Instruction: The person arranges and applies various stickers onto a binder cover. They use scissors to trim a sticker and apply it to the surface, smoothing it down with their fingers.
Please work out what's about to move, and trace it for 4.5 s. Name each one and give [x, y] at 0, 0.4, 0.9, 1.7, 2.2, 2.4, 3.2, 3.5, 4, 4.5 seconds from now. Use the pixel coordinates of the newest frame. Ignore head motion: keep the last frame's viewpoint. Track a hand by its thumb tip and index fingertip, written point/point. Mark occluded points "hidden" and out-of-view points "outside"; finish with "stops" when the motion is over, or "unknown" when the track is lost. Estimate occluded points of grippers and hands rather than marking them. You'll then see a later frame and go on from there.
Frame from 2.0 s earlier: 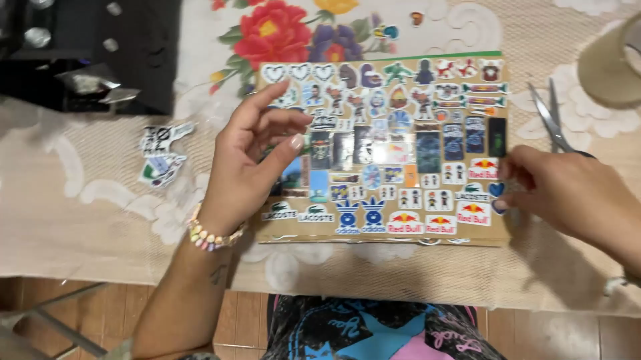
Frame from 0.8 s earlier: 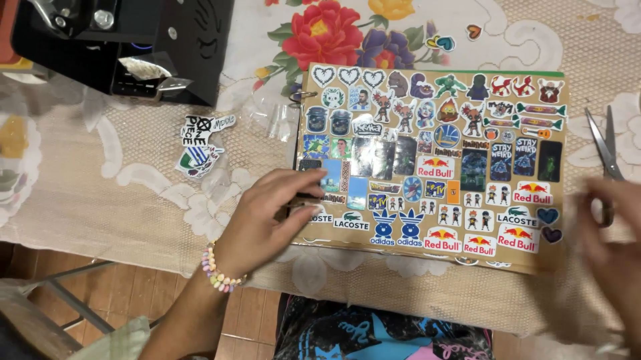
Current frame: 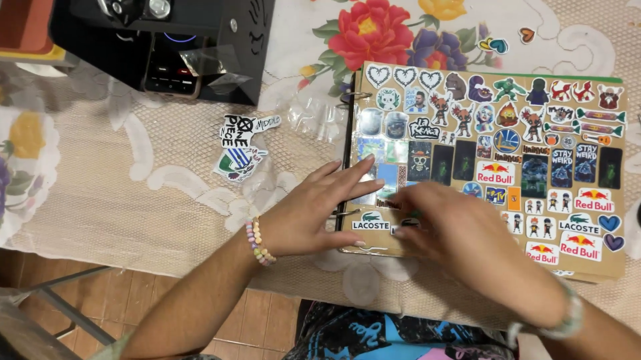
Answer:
white Lacoste sticker: [407, 227] [407, 224] [407, 225] [393, 236] [367, 238] stops
left hand: [366, 247]/[372, 160] [368, 244]/[374, 167] [367, 242]/[374, 167] [365, 255]/[373, 164] [363, 254]/[369, 161] [363, 253]/[369, 161] [364, 245]/[360, 152] stops
right hand: [399, 236]/[398, 213] [408, 238]/[411, 221] [411, 231]/[415, 221] [400, 237]/[406, 237] [375, 241]/[379, 205] [377, 237]/[380, 207] [375, 218]/[381, 213] [376, 216]/[383, 217] [378, 218]/[389, 225] [379, 216]/[387, 222]

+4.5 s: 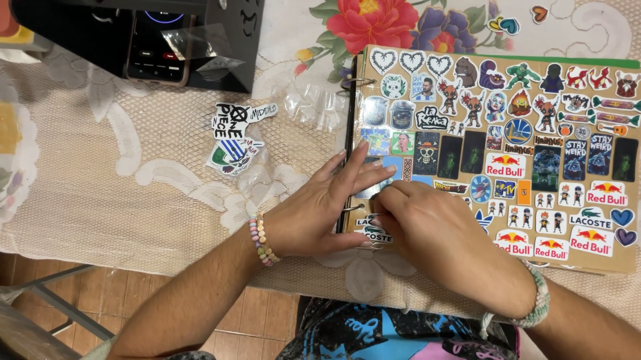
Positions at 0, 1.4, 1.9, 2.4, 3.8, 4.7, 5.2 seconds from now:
left hand: [373, 242]/[366, 148] [373, 241]/[367, 150] [369, 246]/[364, 150] [358, 222]/[364, 142] [371, 226]/[369, 148] [404, 199]/[429, 109] [395, 224]/[421, 113]
right hand: [383, 213]/[391, 218] [384, 210]/[390, 216] [382, 209]/[396, 193] [377, 237]/[382, 232] [405, 222]/[425, 210] [453, 243]/[464, 215] [450, 238]/[455, 221]

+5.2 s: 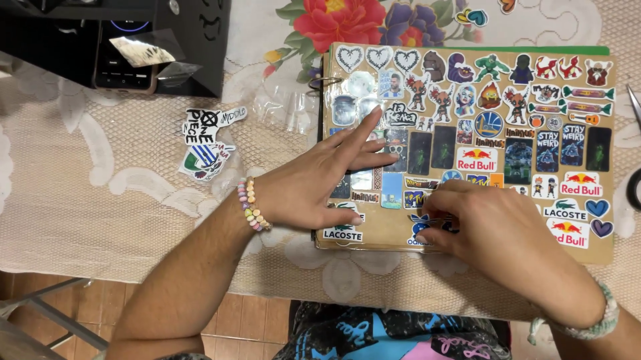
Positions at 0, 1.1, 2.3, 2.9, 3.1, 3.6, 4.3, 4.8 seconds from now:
blue Adidas sticker: [421, 229] [419, 243] [376, 223] stops
right hand: [423, 236]/[429, 218] [416, 243]/[425, 241] [383, 216]/[392, 181] [453, 239]/[462, 211] [454, 241]/[462, 212] [582, 217]/[602, 195] [575, 244]/[588, 220] [568, 247]/[583, 229]

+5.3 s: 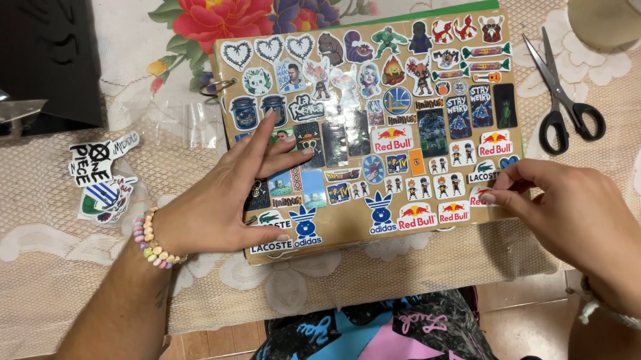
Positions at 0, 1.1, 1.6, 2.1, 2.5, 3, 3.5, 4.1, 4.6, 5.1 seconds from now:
Red Bull sticker: [485, 197] [332, 224] [329, 221] [342, 220] [341, 223] [341, 223] [329, 225] [332, 224] [337, 222] [348, 197]
right hand: [486, 197]/[503, 198] [344, 221]/[347, 194] [342, 216]/[350, 192] [350, 213]/[353, 193] [494, 141]/[519, 134] [408, 230]/[410, 218] [340, 233]/[339, 208] [337, 238]/[335, 215] [335, 225]/[348, 215] [355, 211]/[352, 203]

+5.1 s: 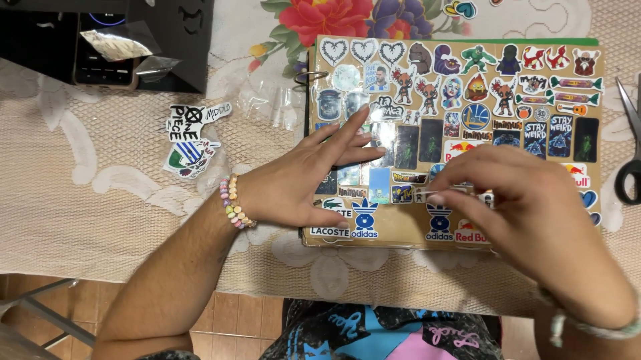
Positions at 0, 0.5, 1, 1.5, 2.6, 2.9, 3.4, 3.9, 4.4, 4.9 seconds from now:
blue Adidas sticker: [440, 222] [440, 222] [440, 222] [440, 221] [440, 231] [436, 239] [393, 220] stops
Red Bull sticker: [429, 192] [396, 217] [374, 198] [387, 195] [376, 190] [375, 189] [368, 181] [370, 181] [380, 182] [414, 192]
left hand: [354, 230]/[364, 112] [353, 230]/[366, 113] [368, 194]/[371, 124] [372, 196]/[370, 117] [367, 186]/[356, 105] [367, 185]/[352, 103] [360, 179]/[342, 99] [360, 179]/[342, 99] [364, 180]/[345, 98] [367, 185]/[352, 99]
right hand: [428, 209]/[425, 201] [406, 213]/[403, 181] [390, 210]/[406, 190] [443, 236]/[450, 204] [444, 234]/[449, 232] [438, 245]/[437, 241] [400, 225]/[405, 189] [399, 226]/[404, 177] [416, 193]/[418, 170] [436, 199]/[432, 182]

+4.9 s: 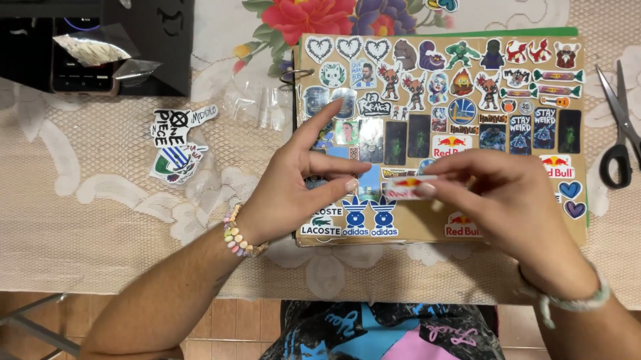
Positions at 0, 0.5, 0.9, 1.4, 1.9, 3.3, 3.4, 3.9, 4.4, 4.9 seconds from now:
Red Bull sticker: [403, 188] [420, 213] stops
Red Bull sticker: [463, 225] [463, 225] [463, 225] [463, 225] [463, 225] [463, 229] [463, 229] [462, 229] [461, 236] [465, 238]
left hand: [356, 183]/[338, 98] [361, 199]/[361, 121] [361, 201]/[363, 124] [360, 202]/[366, 126] [367, 212]/[379, 125] [416, 206]/[482, 146] stops
right hand: [425, 194]/[421, 178] [432, 214]/[435, 207] [426, 213]/[431, 207] [413, 209]/[434, 192] [523, 187]/[535, 176] [462, 234]/[474, 234] [464, 234]/[475, 234] [463, 233]/[463, 222] [469, 237]/[468, 237] [476, 241]/[471, 241]

